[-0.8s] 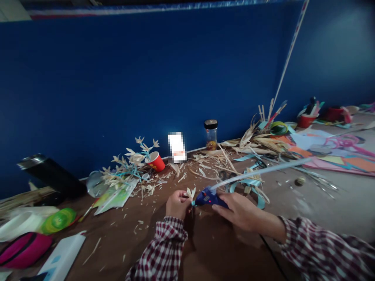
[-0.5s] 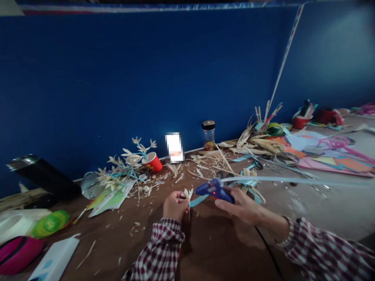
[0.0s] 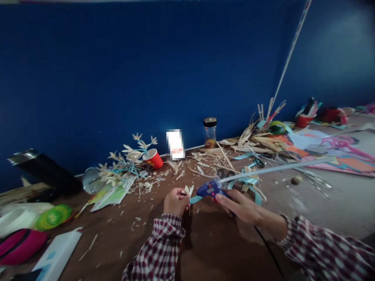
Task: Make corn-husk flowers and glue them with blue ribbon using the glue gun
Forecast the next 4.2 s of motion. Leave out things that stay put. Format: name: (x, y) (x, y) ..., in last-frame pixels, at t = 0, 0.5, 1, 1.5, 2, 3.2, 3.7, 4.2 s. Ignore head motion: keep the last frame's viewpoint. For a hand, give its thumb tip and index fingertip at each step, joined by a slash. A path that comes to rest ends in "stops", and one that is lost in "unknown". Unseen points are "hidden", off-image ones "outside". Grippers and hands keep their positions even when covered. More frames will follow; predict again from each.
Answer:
blue hot glue gun: (212, 190) (206, 193) (206, 194) (205, 194) (204, 194) hidden (205, 195) (207, 192)
right hand: (218, 195)/(224, 209) (214, 195)/(222, 213) (213, 195)/(218, 210) (213, 195)/(216, 206) (214, 196)/(215, 206) unknown

